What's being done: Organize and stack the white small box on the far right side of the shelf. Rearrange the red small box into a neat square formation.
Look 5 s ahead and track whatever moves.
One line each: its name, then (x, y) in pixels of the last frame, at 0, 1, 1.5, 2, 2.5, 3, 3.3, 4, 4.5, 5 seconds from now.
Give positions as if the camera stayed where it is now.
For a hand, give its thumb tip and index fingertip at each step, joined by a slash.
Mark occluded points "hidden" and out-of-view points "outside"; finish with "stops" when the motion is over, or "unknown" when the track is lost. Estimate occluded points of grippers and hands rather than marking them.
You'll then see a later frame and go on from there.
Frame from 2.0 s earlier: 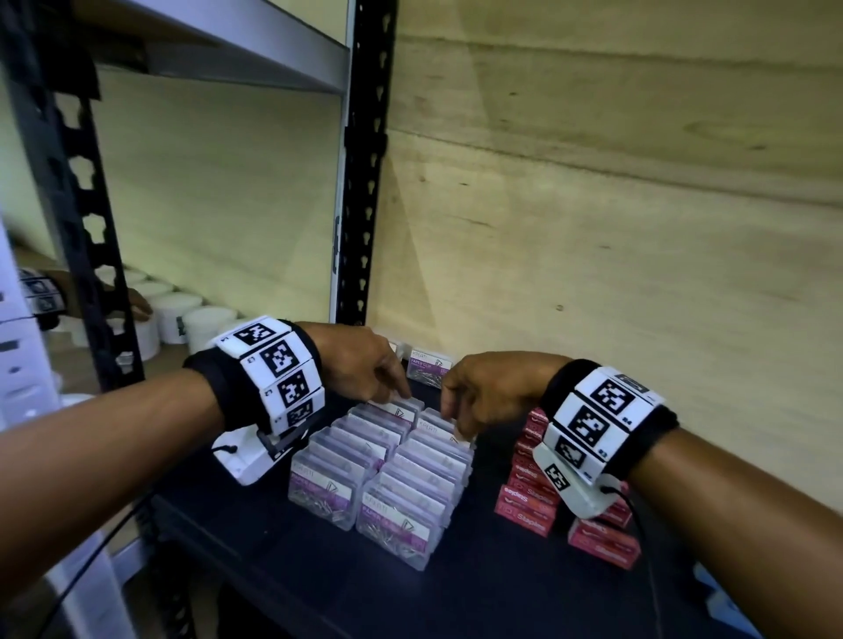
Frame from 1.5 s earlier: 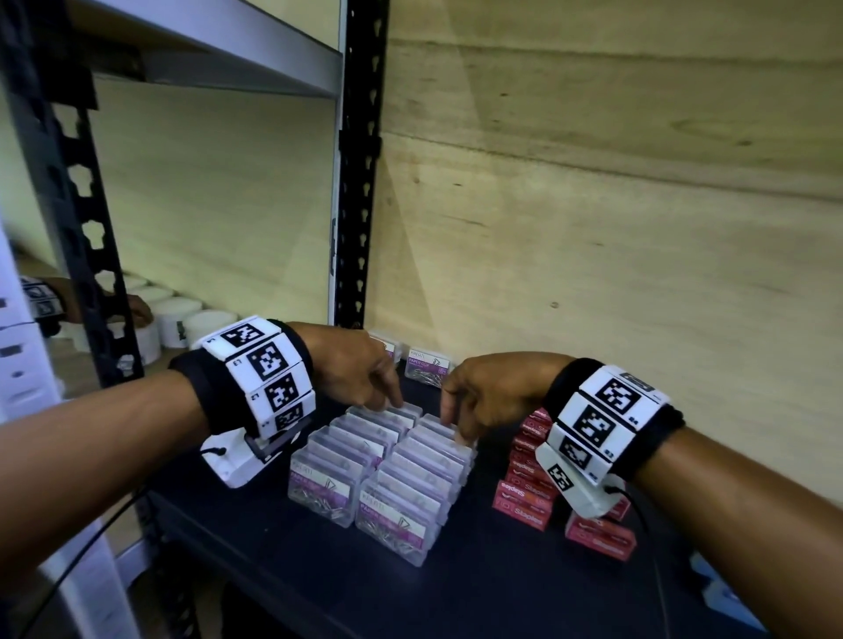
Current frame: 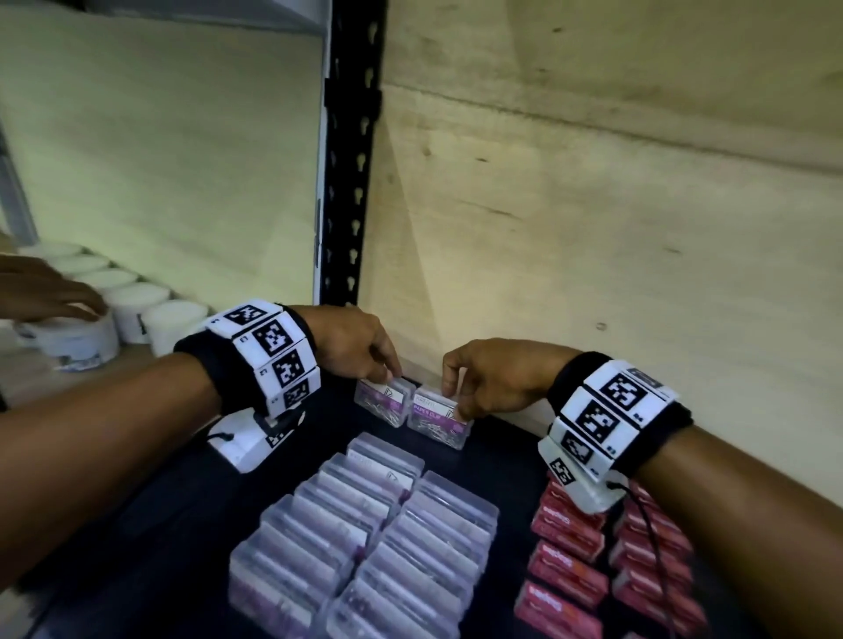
clear paper clip box with purple label: (383, 399) (392, 457) (399, 457) hidden hidden hidden hidden hidden hidden hidden
clear paper clip box with purple label: (440, 418) (458, 479) stops
red staples box: (557, 613) (557, 613) (557, 613) (557, 613) (557, 613) outside outside outside outside outside
left hand: (395, 376)/(405, 374) (405, 440)/(407, 436) (407, 440)/(410, 437) (489, 457)/(469, 443) (555, 620)/(561, 578) outside outside outside outside outside
right hand: (454, 420)/(447, 401) (473, 498)/(464, 475) (477, 507)/(465, 473) (552, 527)/(546, 502) outside outside outside outside outside outside

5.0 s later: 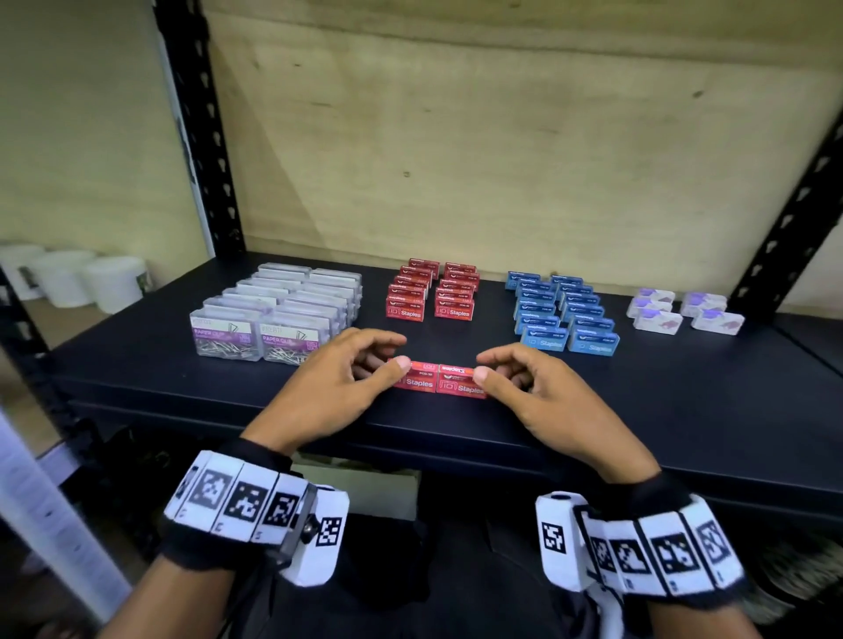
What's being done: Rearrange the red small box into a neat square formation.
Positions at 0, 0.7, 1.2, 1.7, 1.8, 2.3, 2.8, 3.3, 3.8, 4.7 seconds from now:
red staples box: (404, 310) (404, 310) (404, 310) (409, 313) (404, 314) (386, 346) (387, 364) (404, 364) (414, 365) (412, 366)
red staples box: (454, 308) (454, 308) (454, 308) (454, 309) (455, 312) (486, 358) (483, 372) (467, 366) stops
left hand: (407, 362)/(411, 341) (406, 277)/(412, 269) (380, 309)/(385, 295) (399, 277)/(394, 276) (396, 285)/(394, 276) (374, 336)/(380, 333) (373, 366)/(388, 354) (402, 394)/(408, 360) (426, 371)/(429, 344) (393, 266)/(396, 262)
right hand: (475, 375)/(475, 366) (470, 277)/(472, 277) (481, 310)/(476, 294) (486, 314)/(482, 286) (489, 321)/(488, 293) (509, 354)/(507, 354) (501, 385)/(498, 370) (470, 401)/(462, 371) (482, 383)/(460, 351) (473, 288)/(477, 282)

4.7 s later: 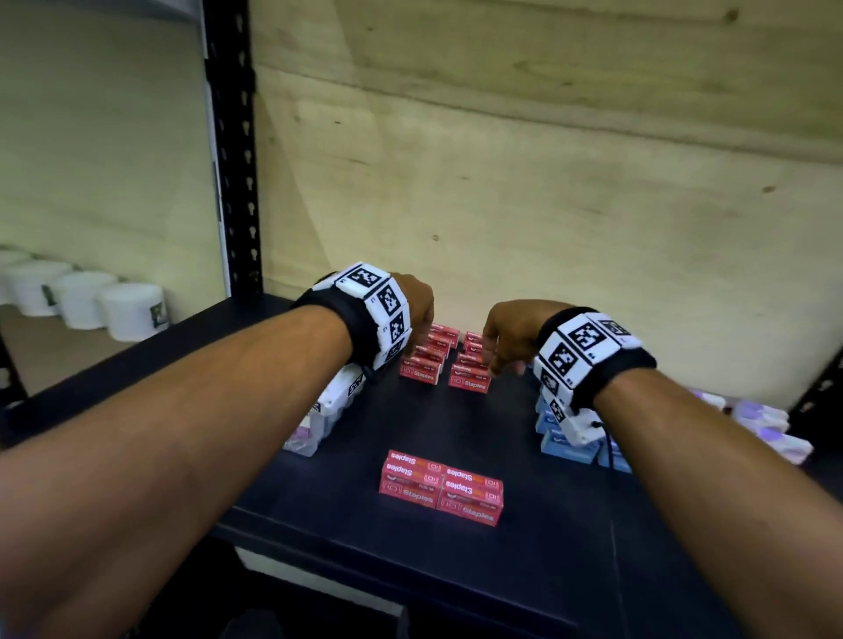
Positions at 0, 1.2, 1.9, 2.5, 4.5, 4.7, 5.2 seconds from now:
red staples box: (420, 370) (405, 421) (394, 449) (417, 454) stops
red staples box: (469, 378) (490, 456) (489, 472) (474, 469) stops
red staples box: (428, 356) (428, 356) (428, 356) (428, 356) (416, 407) (409, 431) (402, 441)
red staples box: (473, 362) (473, 362) (473, 362) (473, 362) (482, 415) (488, 442) (499, 467)
left hand: (408, 336)/(412, 330) (395, 403)/(401, 401) (377, 440)/(419, 446) (407, 451)/(445, 455) (408, 386)/(410, 382) (394, 428)/(400, 416) (375, 429)/(410, 434)
right hand: (493, 371)/(498, 363) (519, 459)/(514, 459) (515, 475)/(486, 467) (500, 477)/(472, 470) (509, 414)/(504, 415) (511, 444)/(508, 442) (528, 485)/(506, 467)

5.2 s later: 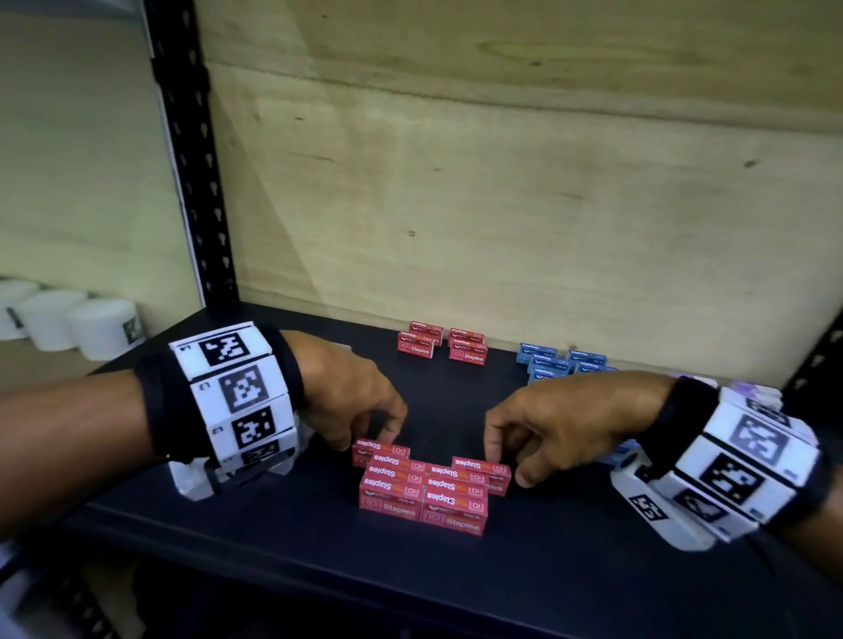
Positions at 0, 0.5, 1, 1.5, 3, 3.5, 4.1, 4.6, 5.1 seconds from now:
red staples box: (381, 452) (403, 453) stops
red staples box: (482, 473) (465, 464) stops
red staples box: (415, 345) (415, 345) (415, 345) (415, 345) (421, 346) (390, 423) (389, 443) (404, 444) (405, 443)
red staples box: (468, 352) (468, 352) (468, 352) (468, 352) (468, 361) (470, 438) (475, 457) (461, 454) (461, 453)
left hand: (352, 442)/(390, 443) (385, 453)/(411, 449) (386, 450)/(413, 450) (376, 445)/(417, 446) (405, 327)/(401, 329) (380, 415)/(375, 408) (364, 440)/(426, 439) (390, 450)/(435, 450) (386, 452)/(426, 445)
right hand: (513, 490)/(490, 472) (488, 474)/(473, 465) (481, 472)/(458, 462) (486, 469)/(454, 455) (484, 359)/(482, 354) (487, 441)/(490, 428) (503, 468)/(458, 448) (481, 467)/(439, 451) (478, 464)/(449, 444)

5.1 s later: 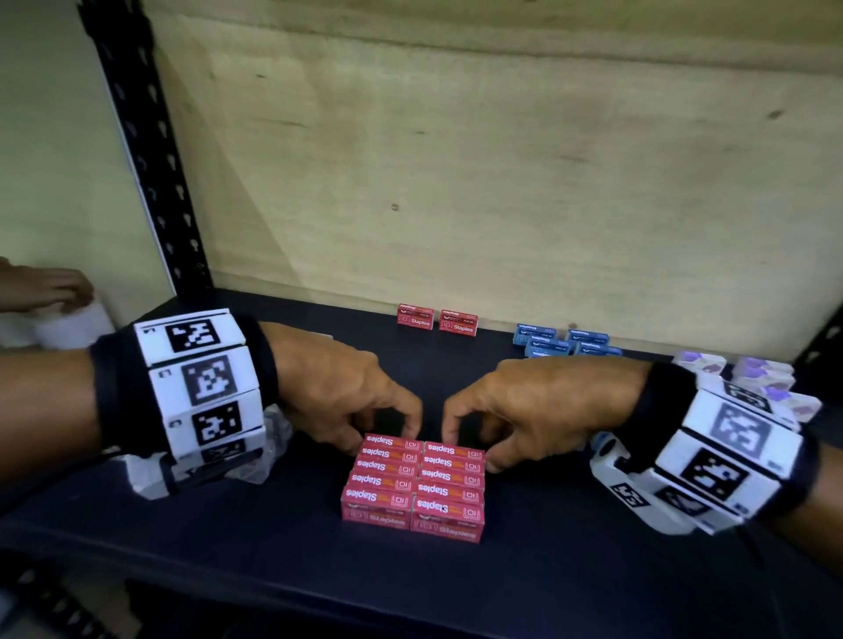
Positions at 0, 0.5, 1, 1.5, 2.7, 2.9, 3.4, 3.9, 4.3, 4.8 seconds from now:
red staples box: (415, 316) (415, 316) (415, 316) (415, 316) (385, 406) (378, 425) (374, 433) (396, 432) stops
red staples box: (458, 323) (458, 323) (458, 323) (458, 323) (453, 406) (458, 433) (471, 447) (457, 441) stops
left hand: (372, 454)/(416, 444) (374, 459)/(423, 448) (352, 397)/(401, 403) (405, 294)/(416, 285) (375, 394)/(385, 393) (367, 419)/(377, 415) (342, 419)/(387, 423) (373, 433)/(411, 430) (372, 429)/(418, 426) (385, 478)/(404, 413)
right hand: (474, 463)/(441, 442) (474, 466)/(438, 446) (494, 441)/(456, 419) (488, 311)/(483, 301) (470, 408)/(468, 399) (478, 444)/(476, 429) (503, 458)/(465, 439) (484, 449)/(445, 435) (486, 446)/(444, 432) (459, 521)/(461, 432)

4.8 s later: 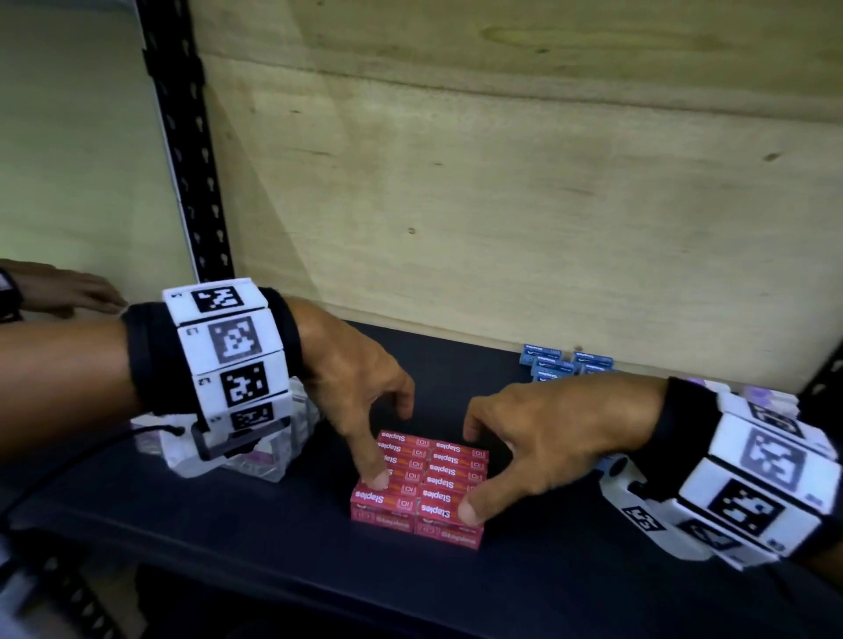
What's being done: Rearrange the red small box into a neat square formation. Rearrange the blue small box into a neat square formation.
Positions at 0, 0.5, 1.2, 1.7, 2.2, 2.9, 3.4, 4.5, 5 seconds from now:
red staples box: (383, 510) (385, 511) (352, 484) stops
red staples box: (448, 524) (447, 525) (410, 496) stops
red staples box: (399, 486) (390, 486) (365, 462) hidden hidden (361, 469) stops
red staples box: (443, 498) (448, 498) (414, 472) stops
red staples box: (403, 474) (393, 473) (368, 450) hidden hidden (367, 458) stops
red staples box: (449, 484) (452, 484) (418, 458) hidden hidden (423, 466) stops
red staples box: (403, 462) (397, 461) (370, 438) hidden hidden (373, 448) stops
red staples box: (453, 470) (455, 472) (420, 446) hidden hidden (428, 456) stops
red staples box: (403, 451) (401, 451) (373, 428) hidden hidden (379, 439) stops
red staples box: (457, 460) (457, 461) (423, 436) hidden hidden (432, 447) stops
red staples box: (404, 440) (404, 440) (376, 418) hidden hidden (383, 429) stops
red staples box: (458, 449) (459, 450) (425, 427) hidden hidden (436, 440) stops
blue staples box: (560, 451) (560, 451) (560, 451) (560, 451) (563, 452) (587, 553) stops
blue staples box: (623, 460) (623, 460) (623, 460) (623, 460) (629, 468) (667, 590) (668, 571) (657, 568) (658, 569)
left hand: (392, 481)/(413, 423) (364, 508)/(393, 445) (344, 480)/(378, 409) (548, 443)/(534, 408) (564, 448)/(570, 431) (589, 551)/(600, 540) (572, 546)/(594, 531) (577, 553)/(598, 532) (579, 551)/(595, 523)
right hand: (460, 524)/(465, 443) (460, 532)/(475, 459) (433, 496)/(445, 426) (627, 458)/(615, 429) (650, 472)/(659, 461) (695, 609)/(706, 605) (694, 584)/(695, 571) (682, 579)/(684, 566) (680, 582)/(681, 562)

